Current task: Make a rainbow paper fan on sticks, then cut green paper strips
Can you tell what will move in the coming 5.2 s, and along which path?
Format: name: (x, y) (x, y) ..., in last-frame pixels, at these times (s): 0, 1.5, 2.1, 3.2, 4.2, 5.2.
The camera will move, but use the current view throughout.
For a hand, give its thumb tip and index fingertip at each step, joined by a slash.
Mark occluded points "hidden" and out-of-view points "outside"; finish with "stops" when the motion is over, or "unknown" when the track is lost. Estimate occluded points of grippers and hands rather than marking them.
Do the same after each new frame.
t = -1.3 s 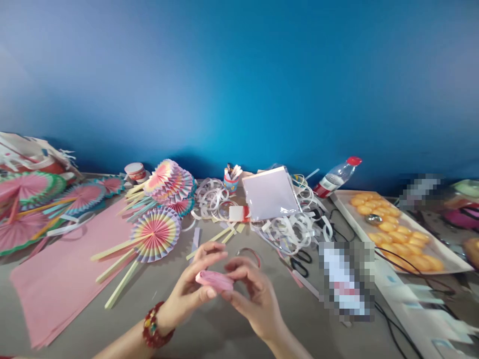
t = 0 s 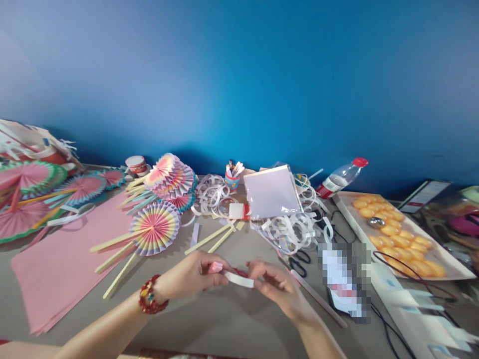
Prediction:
pink pleated paper fan: (216, 267) (214, 259) (210, 255) (225, 279) stops
white tape roll: (238, 277) (229, 244) (225, 244) (242, 262) (232, 252) (231, 253)
left hand: (229, 283)/(230, 279) (223, 259)/(221, 264) (217, 256)/(220, 259) (233, 266)/(239, 264) (227, 266)/(236, 275) (230, 266)/(238, 274)
right hand: (256, 280)/(254, 288) (245, 259)/(245, 265) (248, 267)/(247, 271) (267, 279)/(268, 282) (240, 265)/(243, 265) (235, 264)/(239, 266)

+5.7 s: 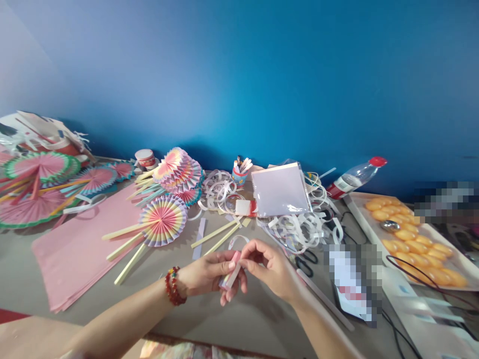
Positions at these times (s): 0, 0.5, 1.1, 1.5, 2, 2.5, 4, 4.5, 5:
pink pleated paper fan: (231, 272) (231, 271) (230, 271) (230, 270) (230, 271) (232, 274) (230, 262) (224, 252) (220, 250)
white tape roll: (239, 247) (240, 247) (239, 247) (240, 246) (238, 246) (237, 248) (254, 243) (243, 248) (242, 249)
left hand: (237, 261)/(244, 270) (237, 261)/(244, 270) (236, 262)/(245, 270) (236, 263)/(243, 270) (237, 267)/(247, 268) (238, 272)/(245, 277) (238, 268)/(246, 253) (231, 253)/(238, 243) (229, 254)/(233, 247)
right hand: (240, 259)/(244, 263) (238, 259)/(242, 262) (236, 258)/(241, 263) (236, 259)/(240, 263) (238, 262)/(239, 263) (240, 260)/(237, 262) (260, 259)/(261, 237) (258, 268)/(248, 272) (261, 267)/(253, 257)

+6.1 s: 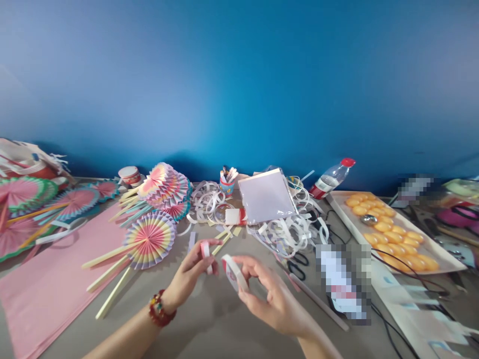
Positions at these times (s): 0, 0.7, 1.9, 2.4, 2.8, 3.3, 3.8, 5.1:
pink pleated paper fan: (207, 255) (215, 267) (211, 269) (210, 265) (209, 264) (191, 240) (231, 274) (233, 280)
white tape roll: (235, 274) (235, 268) (228, 250) (225, 250) (226, 250) (214, 237) hidden (207, 292)
left hand: (215, 256)/(220, 245) (223, 277)/(223, 277) (220, 272)/(222, 273) (217, 268)/(221, 269) (214, 265)/(217, 266) (200, 244)/(201, 245) (233, 283)/(242, 262) (222, 279)/(227, 272)
right hand: (244, 292)/(234, 261) (259, 268)/(252, 250) (250, 271)/(250, 269) (246, 272)/(246, 278) (245, 276)/(246, 284) (289, 280)/(289, 273) (246, 283)/(246, 254) (258, 299)/(250, 278)

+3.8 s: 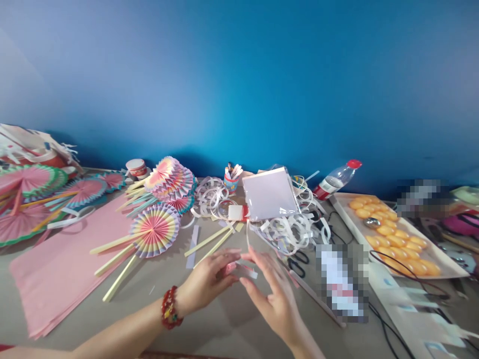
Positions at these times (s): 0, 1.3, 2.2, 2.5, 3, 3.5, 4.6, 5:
left hand: (235, 275)/(244, 256) (226, 270)/(230, 264) (230, 281)/(230, 261) (230, 280)/(230, 261) (230, 274)/(231, 260) (227, 270)/(229, 258) stops
right hand: (249, 276)/(250, 248) (260, 291)/(254, 269) (255, 272)/(258, 276) (253, 270)/(256, 275) (251, 271)/(254, 276) (250, 269)/(251, 278) (248, 264)/(250, 267) (250, 264)/(251, 260)

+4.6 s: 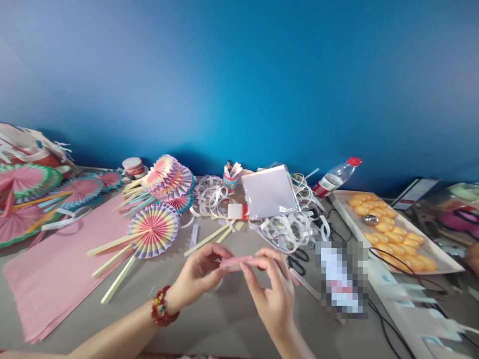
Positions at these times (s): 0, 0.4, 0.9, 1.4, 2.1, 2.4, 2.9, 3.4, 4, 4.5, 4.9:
pink pleated paper fan: (238, 262) (238, 263) (235, 265) (236, 266) (235, 277) (244, 261) (229, 254) (237, 250) (240, 260) (239, 269) (241, 275)
left hand: (226, 268)/(229, 260) (226, 270)/(228, 260) (223, 264)/(227, 258) (222, 273)/(232, 253) (229, 290)/(234, 272) (218, 257)/(220, 252) (228, 262)/(229, 265) (225, 264)/(224, 265) (230, 263)/(228, 250) (234, 291)/(242, 260) (232, 288)/(246, 262)
right hand: (249, 264)/(251, 267) (251, 264)/(252, 259) (248, 266)/(242, 260) (251, 269)/(248, 257) (245, 280)/(240, 273) (260, 269)/(258, 261) (247, 271)/(246, 264) (241, 275)/(242, 270) (250, 270)/(248, 265) (249, 270)/(243, 266) (243, 274)/(239, 276)

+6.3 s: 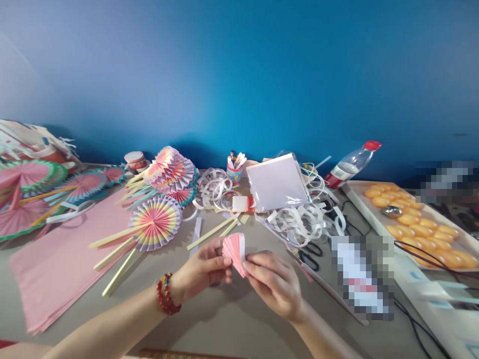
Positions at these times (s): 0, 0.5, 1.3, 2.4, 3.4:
pink pleated paper fan: (235, 252) (227, 255) (228, 259) (226, 258) (240, 255)
left hand: (231, 259)/(236, 239) (224, 255)/(224, 256) (220, 266)/(234, 238) (229, 258)/(231, 240) (231, 271)/(235, 252)
right hand: (253, 273)/(243, 267) (244, 277)/(235, 271) (240, 283)/(229, 283) (238, 283)/(230, 275) (252, 257)/(246, 250)

